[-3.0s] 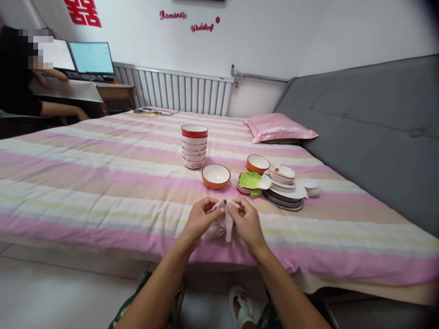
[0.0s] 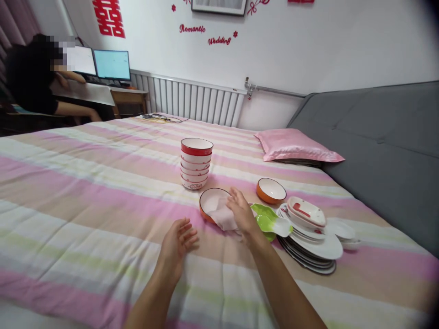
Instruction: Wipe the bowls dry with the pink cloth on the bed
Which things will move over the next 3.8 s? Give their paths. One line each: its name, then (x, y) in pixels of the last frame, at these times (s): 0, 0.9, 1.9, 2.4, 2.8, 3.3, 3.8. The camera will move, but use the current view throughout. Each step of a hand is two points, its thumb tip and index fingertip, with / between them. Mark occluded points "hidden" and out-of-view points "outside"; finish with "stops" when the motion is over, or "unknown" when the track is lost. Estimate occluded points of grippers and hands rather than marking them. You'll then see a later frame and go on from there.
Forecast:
pink cloth: (224, 215) (239, 209) (217, 199) (217, 195) (212, 193) (224, 196) (228, 196)
orange bowl with white inside: (214, 205) (214, 205) (211, 188) (208, 188) (205, 187) (216, 194) (220, 198)
left hand: (186, 219)/(190, 221) (217, 207)/(216, 210) (206, 187)/(205, 183) unknown
right hand: (228, 204)/(225, 188) (221, 219)/(215, 218) (207, 213)/(195, 192) (213, 213)/(201, 197) (219, 194)/(228, 191) (222, 193)/(223, 190) (230, 190)/(231, 186)

